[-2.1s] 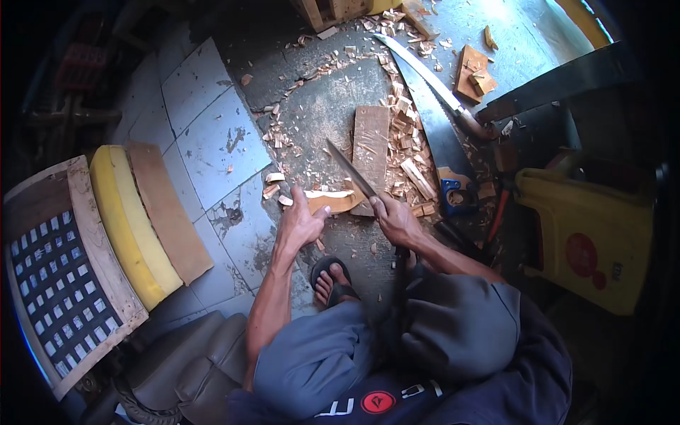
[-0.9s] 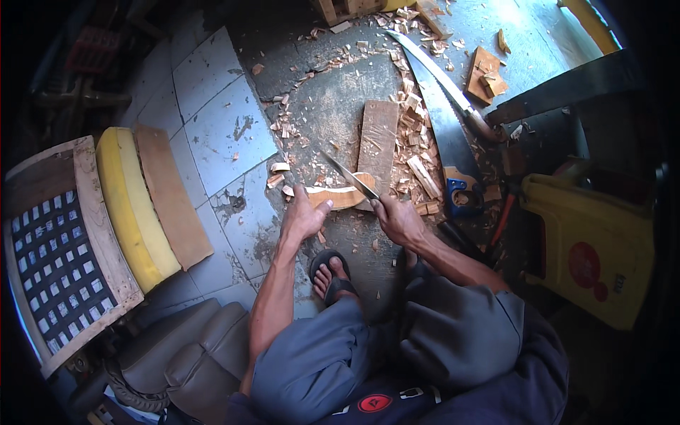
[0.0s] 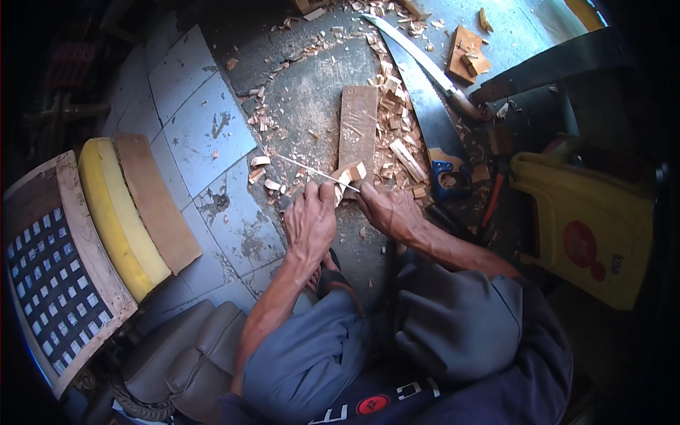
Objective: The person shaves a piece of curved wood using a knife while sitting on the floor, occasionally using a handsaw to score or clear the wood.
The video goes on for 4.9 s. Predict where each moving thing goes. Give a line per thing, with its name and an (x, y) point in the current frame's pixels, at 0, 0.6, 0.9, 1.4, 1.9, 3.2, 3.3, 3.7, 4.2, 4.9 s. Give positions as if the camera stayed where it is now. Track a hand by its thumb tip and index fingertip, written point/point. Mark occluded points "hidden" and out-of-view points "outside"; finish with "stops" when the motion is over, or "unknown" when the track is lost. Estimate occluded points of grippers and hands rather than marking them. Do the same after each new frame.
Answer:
curved wooden handle piece: (339, 187) (339, 194) (338, 189) (343, 201) (343, 192) (348, 202) (345, 207) (347, 200) stops
short knife with black handle: (331, 177) (334, 173) (334, 176) (346, 189) (343, 181) (369, 159) (356, 186) (356, 170) (357, 169) (357, 165)
left hand: (325, 204)/(320, 199) (327, 203)/(319, 199) (327, 200)/(320, 196) (330, 207)/(323, 202) (333, 208)/(328, 203) (344, 222)/(339, 220) (340, 225)/(336, 224) (344, 226)/(339, 223) (344, 224)/(339, 223) (340, 220)/(334, 212)
right hand: (358, 207)/(367, 201) (359, 201)/(370, 200) (358, 197)/(368, 194) (365, 208)/(365, 197) (369, 199)/(370, 193) (382, 192)/(383, 193) (373, 200)/(380, 204) (374, 197)/(381, 200) (370, 191)/(378, 192) (374, 195)/(383, 193)

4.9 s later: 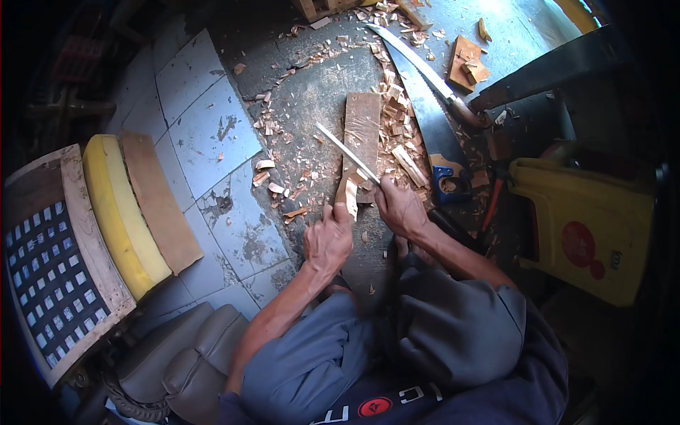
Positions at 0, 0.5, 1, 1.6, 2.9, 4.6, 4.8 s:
curved wooden handle piece: (347, 197) (343, 197) (342, 195) (341, 189) (342, 194) (333, 183) (332, 183)
short knife with black handle: (359, 164) (333, 194) (340, 190) (333, 185) (341, 196) (347, 175) (345, 176)
left hand: (343, 218)/(336, 209) (336, 220)/(326, 209) (335, 216)/(324, 208) (338, 210)/(320, 198) (335, 216)/(321, 205) (334, 198)/(307, 181) (333, 197)/(306, 182)
right hand: (376, 193)/(384, 191) (358, 215)/(365, 208) (365, 209)/(368, 203) (360, 198)/(362, 189) (361, 211)/(362, 199) (365, 194)/(365, 184) (362, 196)/(362, 186)

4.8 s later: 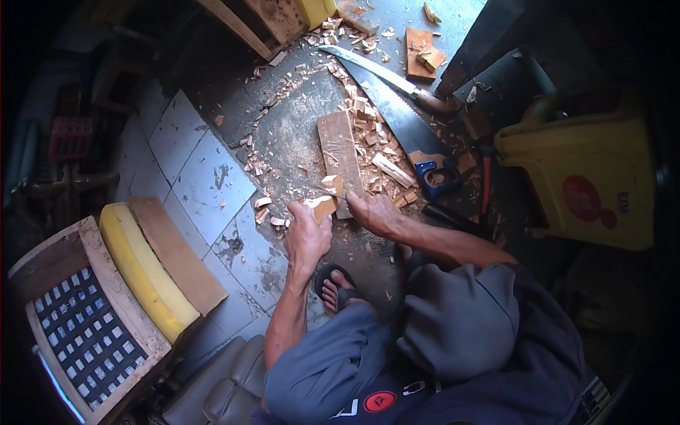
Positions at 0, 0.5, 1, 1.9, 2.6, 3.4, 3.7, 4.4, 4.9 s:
short knife with black handle: (335, 194) (320, 198) (310, 202) (316, 199) (328, 194) (334, 187) (324, 202) (335, 194) (326, 202)
right hand: (355, 208)/(353, 199) (351, 204)/(349, 196) (339, 218)/(341, 210) (338, 214)/(344, 207) (348, 206)/(350, 200) (351, 204)/(354, 196) (349, 207)/(353, 199) (353, 201)/(354, 194) (352, 215)/(352, 207)

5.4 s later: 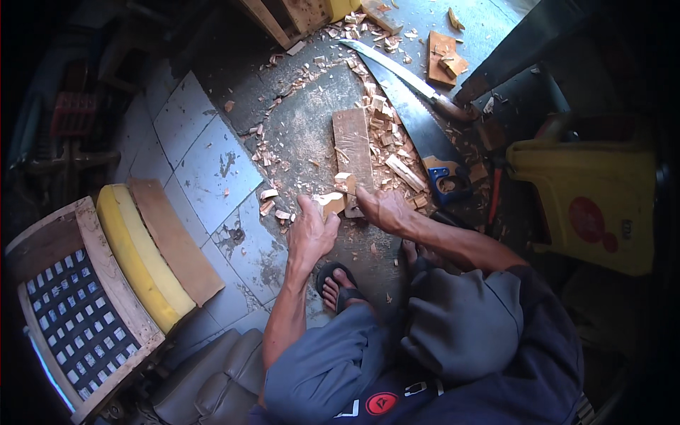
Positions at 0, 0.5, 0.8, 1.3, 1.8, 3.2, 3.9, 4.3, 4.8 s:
curved wooden handle piece: (334, 202) (329, 203) (346, 199) (332, 189) (339, 200) (342, 205) (346, 205) stops
short knife with black handle: (344, 192) (370, 163) (352, 163) (357, 159) (340, 183) (329, 200) (348, 197) (343, 197) (359, 189)
left hand: (332, 211)/(306, 203) (313, 212)/(310, 211) (352, 226)/(339, 219) (313, 206)/(313, 201) (342, 218)/(322, 212) (350, 220)/(330, 215) (353, 222)/(333, 217) (354, 230)/(337, 225) (353, 224)/(334, 220)
right hand: (364, 204)/(365, 197) (370, 184)/(376, 183) (349, 203)/(351, 179) (369, 185)/(370, 172) (365, 207)/(361, 191) (362, 214)/(367, 204) (370, 210)/(376, 201) (374, 211)/(378, 204) (383, 205)/(387, 199)

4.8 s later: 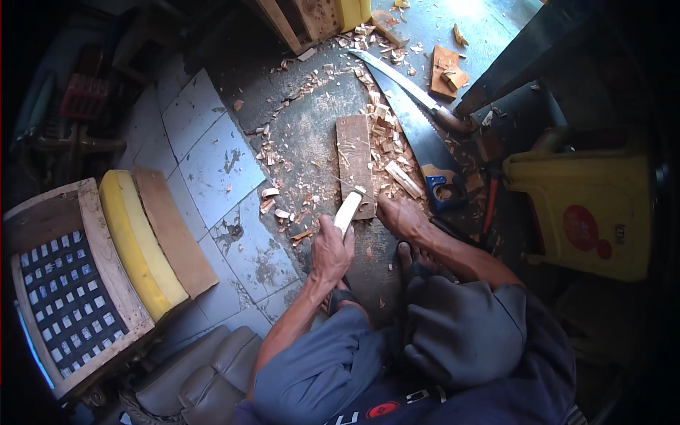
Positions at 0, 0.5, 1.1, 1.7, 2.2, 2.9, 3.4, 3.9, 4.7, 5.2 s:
curved wooden handle piece: (346, 210) (343, 210) (325, 201) (315, 191) (294, 203) (353, 183) (335, 199) stops
short knife with black handle: (358, 192) (353, 197) (370, 162) (381, 170) (381, 170) (381, 170) (383, 169) (332, 201) (333, 209) (323, 218)
left hand: (351, 226)/(333, 221) (349, 224)/(329, 217) (316, 225)/(320, 215) (358, 226)/(328, 205) (334, 210)/(328, 196) (372, 227)/(346, 210) (332, 220)/(325, 215) (341, 223)/(327, 217) stops
right hand: (380, 211)/(385, 204) (369, 216)/(375, 209) (382, 183)/(388, 167) (308, 210)/(324, 164) (338, 176)/(350, 137) (340, 188)/(345, 189) (396, 185)/(398, 172) (357, 220)/(364, 205) (365, 211)/(377, 204) (353, 211)/(364, 203)

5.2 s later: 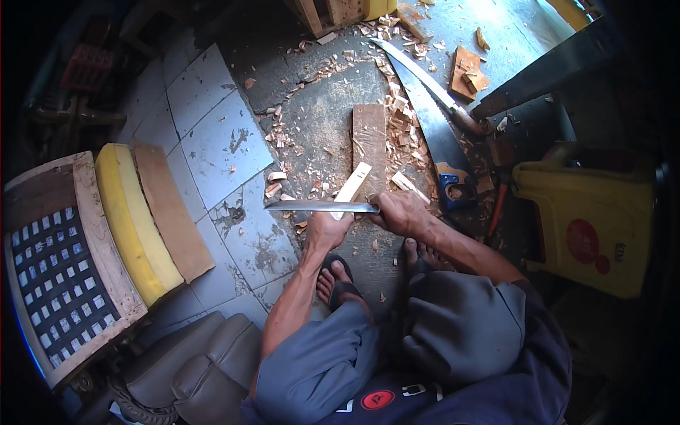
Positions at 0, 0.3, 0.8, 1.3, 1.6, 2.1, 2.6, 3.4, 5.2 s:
curved wooden handle piece: (350, 190) (354, 191) (335, 181) (341, 175) (348, 155) (353, 152) (353, 156) (351, 159) (345, 132)
short knife with black handle: (345, 207) (370, 175) (479, 126) (491, 141) stops
long machete with brown handle: (435, 85) (435, 85) (435, 85) (432, 79) (430, 76) (377, 140) (373, 135) (374, 131) (371, 104)
left hand: (352, 212)/(340, 204) (355, 212)/(341, 205) (333, 198)/(336, 204) (344, 193)/(330, 184) (344, 170)/(333, 163) (345, 165)/(330, 159) (342, 169)/(332, 169) (340, 173)/(332, 166) (340, 149)/(333, 137)
right hand: (370, 203)/(381, 196) (385, 192)/(396, 187) (481, 157)/(492, 151) (454, 109)/(457, 95) (449, 109)/(457, 95) (393, 190)/(398, 174) (388, 199)/(393, 187) (387, 195)/(390, 185) (395, 162)/(399, 159)

